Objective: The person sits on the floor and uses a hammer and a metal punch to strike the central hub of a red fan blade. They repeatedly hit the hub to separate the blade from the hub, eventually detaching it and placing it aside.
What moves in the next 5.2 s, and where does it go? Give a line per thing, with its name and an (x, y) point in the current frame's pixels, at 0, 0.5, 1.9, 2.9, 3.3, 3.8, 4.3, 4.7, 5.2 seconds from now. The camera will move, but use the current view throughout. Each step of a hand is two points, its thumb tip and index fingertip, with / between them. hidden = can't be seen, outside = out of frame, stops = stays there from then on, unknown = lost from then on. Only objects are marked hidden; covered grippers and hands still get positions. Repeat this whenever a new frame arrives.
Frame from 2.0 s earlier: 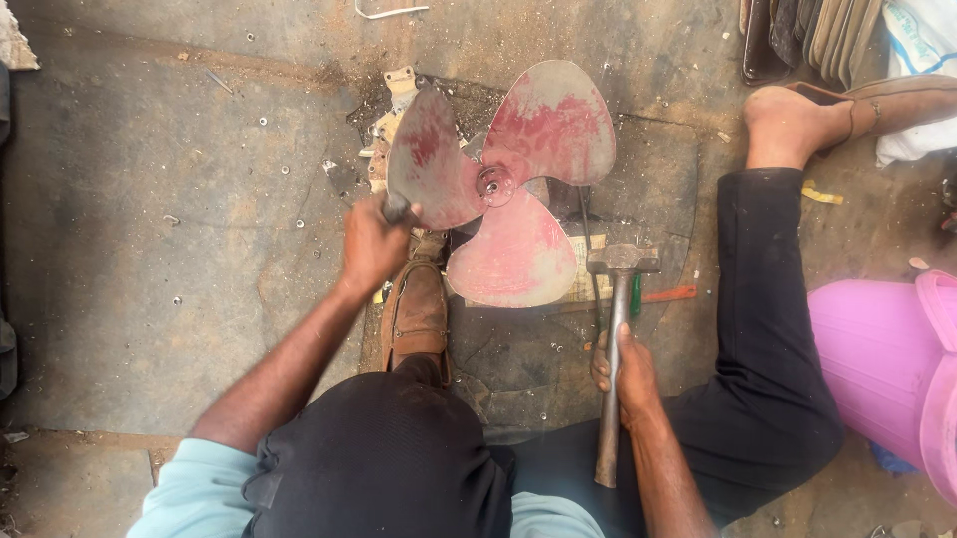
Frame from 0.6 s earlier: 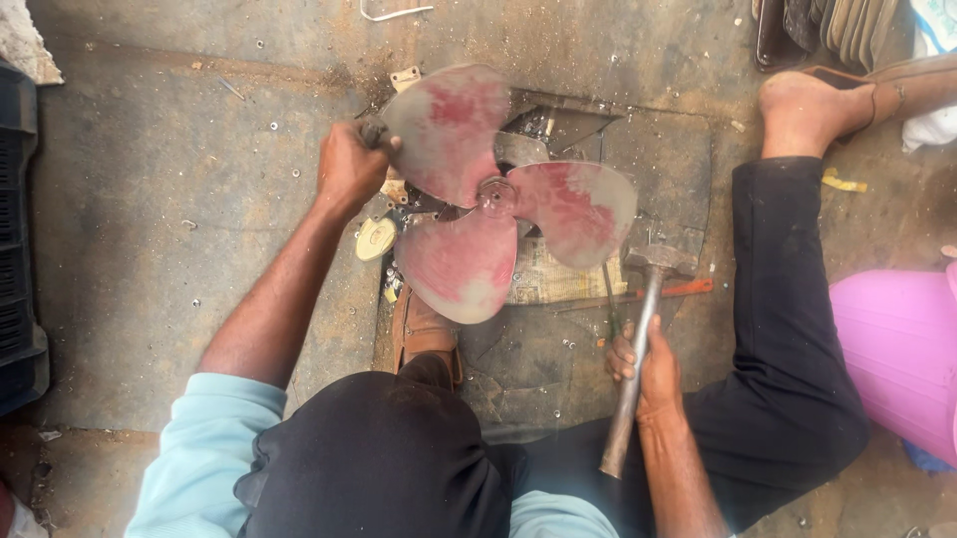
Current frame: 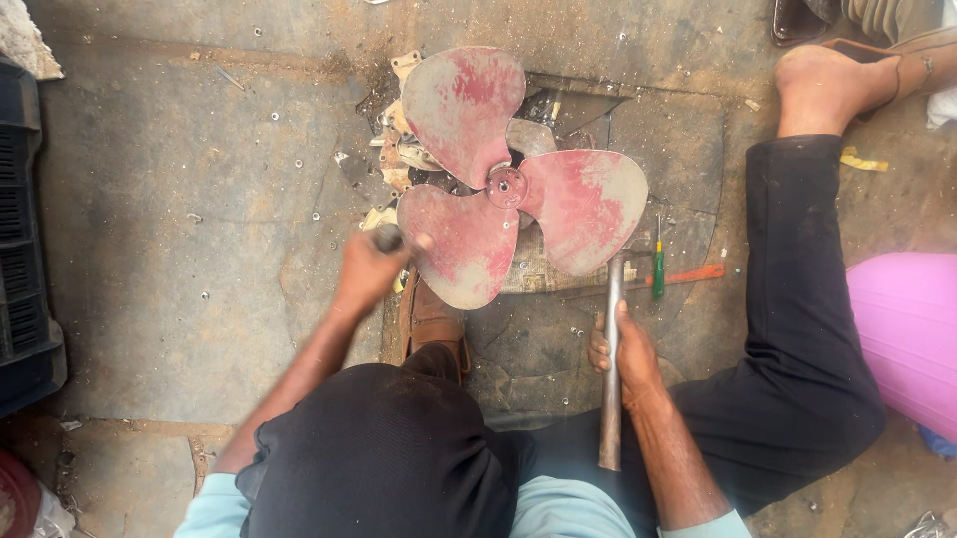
hammer with metal handle: (613, 336) (611, 333) (614, 331) (611, 328) (668, 287) (577, 268) (559, 239) outside (592, 334)
metal punch: (387, 239) (371, 186) (477, 156) (502, 168) (517, 187) (521, 197) (525, 184) (531, 203) (501, 181)
red fan blade with hub: (507, 187) (503, 158) (508, 180) (500, 183) stops
left hand: (425, 240)/(401, 263) (403, 179)/(395, 201) (516, 151)/(490, 175) (542, 169)/(508, 185) (543, 184)/(521, 192) (537, 197)/(525, 189) (531, 209)/(524, 202) (539, 200)/(528, 202) (531, 174)/(517, 180)
right hand: (626, 303)/(601, 324) (624, 299)/(601, 325) (625, 303)/(603, 325) (624, 300)/(601, 324) (664, 324)/(636, 328) (583, 297)/(592, 305) (559, 283)/(579, 282) (674, 249)/(681, 216) (598, 360)/(582, 384)

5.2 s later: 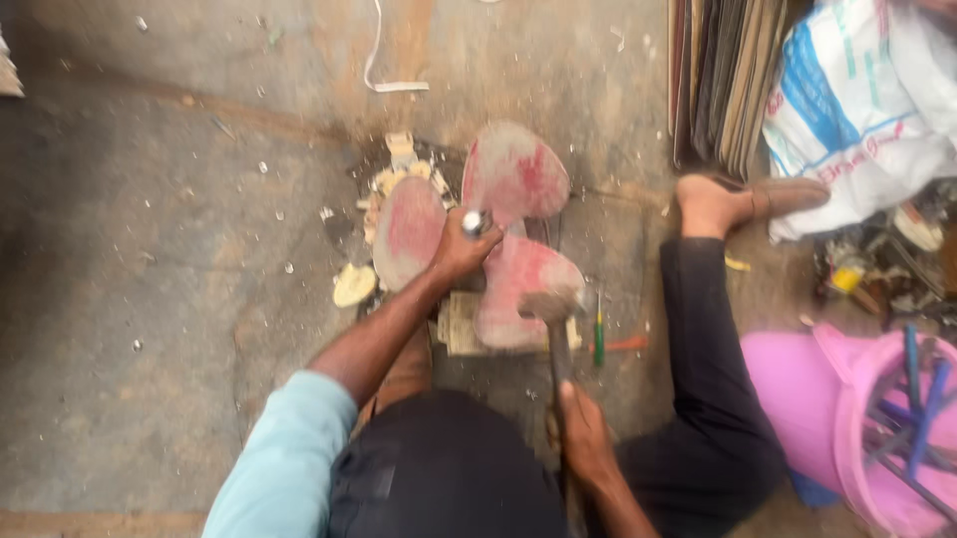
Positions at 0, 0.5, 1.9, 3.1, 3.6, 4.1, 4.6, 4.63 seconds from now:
hammer with metal handle: (559, 359) (576, 360) (790, 360) (765, 284) (598, 322) (612, 348) (578, 353) (578, 350)
metal punch: (474, 224) (472, 202) (501, 244) (502, 235) (485, 219) (449, 325) (443, 294) (440, 293)
left hand: (501, 220)/(489, 224) (501, 208)/(486, 218) (512, 244)/(501, 249) (511, 234)/(503, 234) (509, 212)/(496, 218) (474, 327)/(459, 324) (477, 299)/(465, 305) (474, 297)/(463, 303)
right hand: (567, 382)/(551, 406) (580, 370)/(559, 397) (818, 392)/(752, 361) (716, 364)/(668, 360) (606, 331)/(584, 360) (586, 352)/(590, 366) (552, 353)/(556, 364) (552, 352)/(555, 364)

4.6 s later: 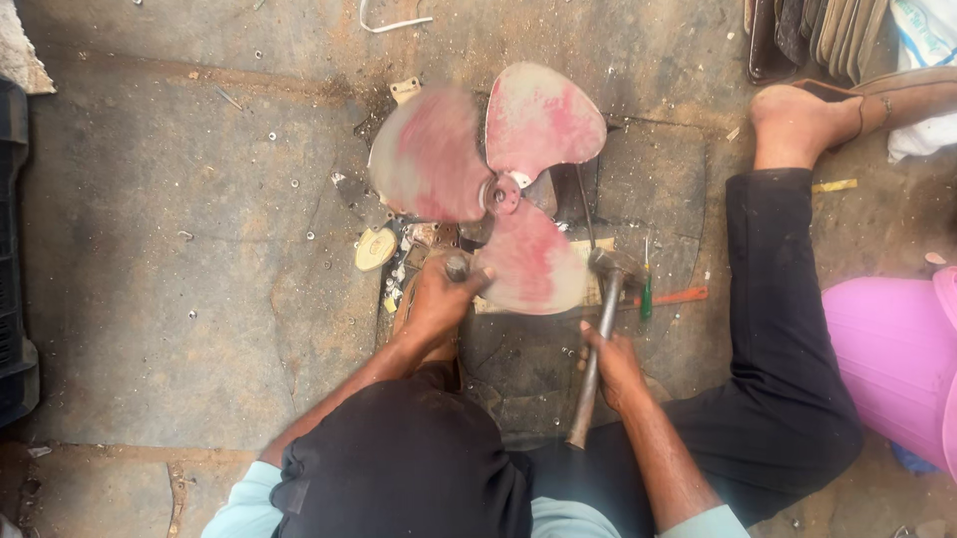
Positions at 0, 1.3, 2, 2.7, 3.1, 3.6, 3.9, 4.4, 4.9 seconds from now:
hammer with metal handle: (604, 332) (578, 315) stops
metal punch: (456, 269) (362, 245) (406, 312) (356, 294) (354, 285) (358, 278) (315, 276) (420, 250) (425, 267)
red fan blade with hub: (508, 209) (444, 257) (416, 236) (434, 291) (429, 298) (427, 302) stops
pair of red fan blades without hub: hidden (529, 95) (529, 95) (529, 95) (529, 95) (525, 90) (524, 91) (554, 144) (564, 142)
left hand: (491, 274)/(482, 280) (399, 246)/(391, 241) (409, 290)/(417, 282) (391, 271)/(380, 282) (394, 268)/(382, 284) (391, 265)/(385, 276) (343, 248)/(335, 253) (459, 247)/(450, 232) (462, 265)/(454, 256)
right hand: (584, 328)/(589, 340) (558, 309)/(563, 315) (521, 282)/(533, 273) (500, 251)/(496, 242) (486, 256)/(497, 256) (515, 162)/(522, 147) (518, 139)/(527, 134) (632, 171)/(620, 165) (576, 213)/(587, 177)

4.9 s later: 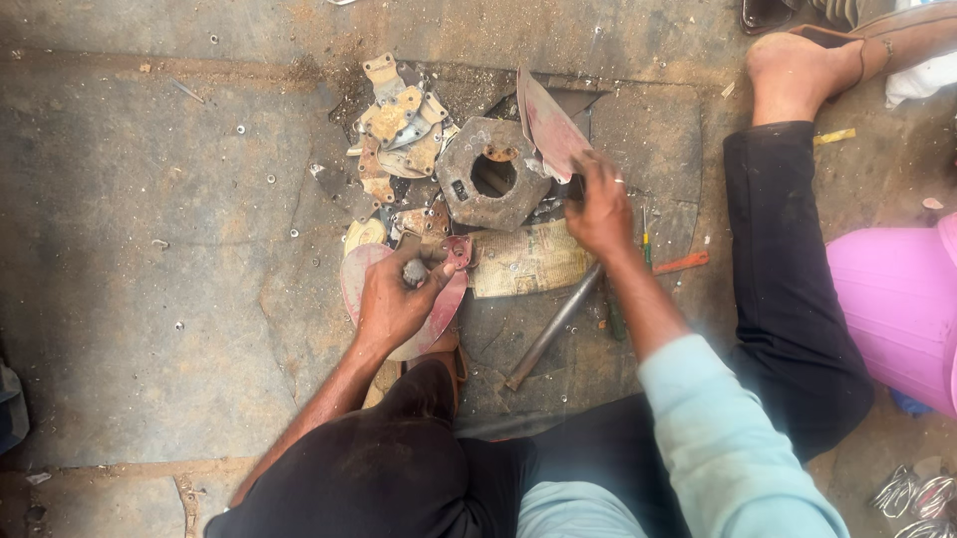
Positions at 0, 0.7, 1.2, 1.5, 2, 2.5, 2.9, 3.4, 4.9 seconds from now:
metal punch: (414, 272) (436, 245) (603, 302) (553, 290) (526, 274) (517, 279) (557, 250) (323, 249) (372, 284)
red fan blade with hub: (422, 302) (422, 302) (422, 302) (422, 302) (422, 302) (422, 302) (422, 302) (422, 302) (470, 233)
pair of red fan blades without hub: (553, 127) (718, 202) hidden hidden (953, 505) outside hidden hidden hidden
left hand: (452, 268)/(444, 257) (482, 246)/(471, 227) (641, 357)/(610, 276) (587, 325)/(572, 317) (563, 303)/(545, 222) (557, 313)/(538, 233) (607, 275)/(607, 202) (347, 267)/(319, 247) (408, 272)/(412, 281)
right hand: (571, 196)/(581, 157) (629, 205)/(649, 171) (594, 389)/(666, 306) (664, 350)/(718, 305) (607, 253)/(607, 228) (815, 30)/(795, 34) (550, 236)/(555, 223) (491, 289)/(493, 273) (499, 257)/(489, 242)

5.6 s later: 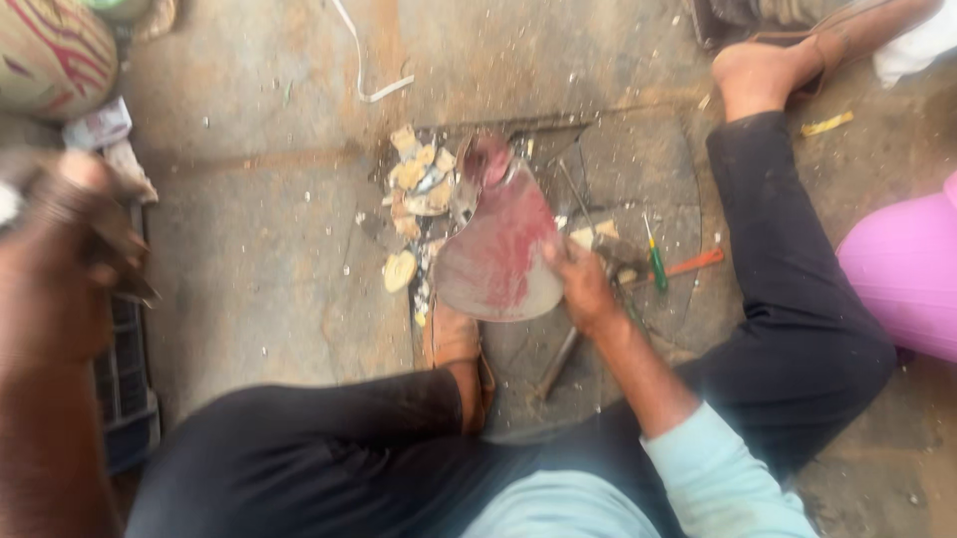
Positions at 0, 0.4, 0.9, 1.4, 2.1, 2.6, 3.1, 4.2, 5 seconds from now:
metal punch: (67, 239) (124, 274) (187, 196) (227, 177) (415, 237) (403, 215) (398, 199) (414, 263) (314, 187)
red fan blade with hub: (498, 247) (516, 260) (527, 253) (531, 252) (511, 332) (511, 317) (511, 313) (518, 287) (525, 247)
left hand: (86, 155)/(124, 186) (298, 242)/(281, 276) (302, 167)/(292, 210) (322, 172)/(314, 200) (452, 259)/(459, 237) (430, 232)/(461, 213) (450, 209)/(468, 194) (451, 274)/(460, 242) (372, 169)/(373, 161)
right hand: (549, 257)/(537, 244) (562, 265)/(546, 259) (557, 272)/(541, 275) (567, 263)/(551, 262) (575, 297)/(566, 291) (588, 295)/(581, 299) (598, 291)/(586, 298) (565, 294)/(569, 279) (559, 261)/(550, 248)

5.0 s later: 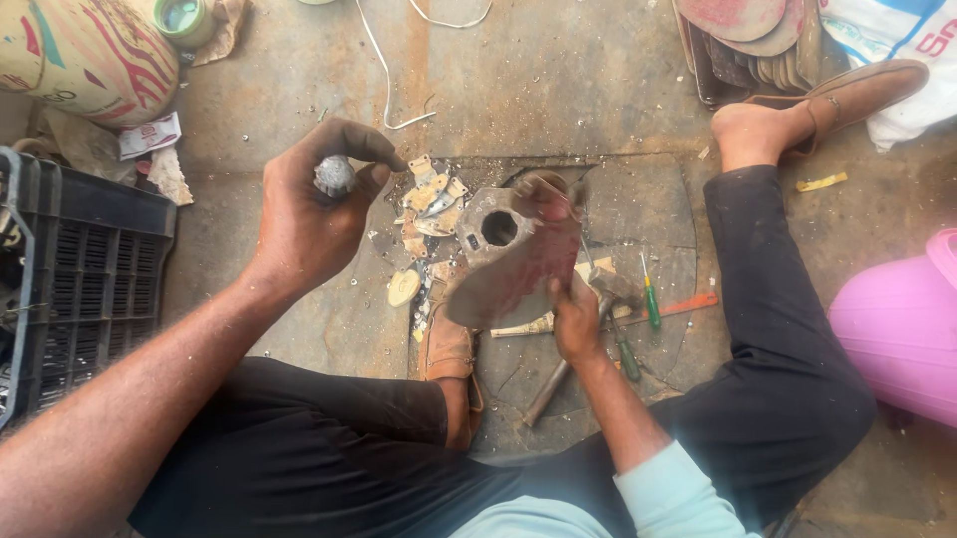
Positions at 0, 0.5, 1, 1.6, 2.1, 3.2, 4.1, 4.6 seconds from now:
metal punch: (335, 176) (331, 172) (327, 169) (316, 174) (306, 174) (396, 197) (433, 225) (440, 222)
red fan blade with hub: (520, 266) (596, 264) (504, 276) (457, 268) (443, 271) (447, 269) (433, 247) (431, 241)
left hand: (386, 166)/(387, 159) (385, 167)/(386, 165) (380, 172)/(384, 170) (371, 167)/(373, 165) (366, 169)/(365, 168) (424, 179)/(441, 195) (449, 206)/(461, 212) (458, 204)/(467, 216)
right hand: (552, 282)/(544, 271) (587, 273)/(577, 265) (541, 300)/(537, 292) (467, 301)/(464, 297) (453, 304)/(452, 295) (477, 298)/(483, 293) (496, 255)/(500, 249) (496, 258)/(501, 252)

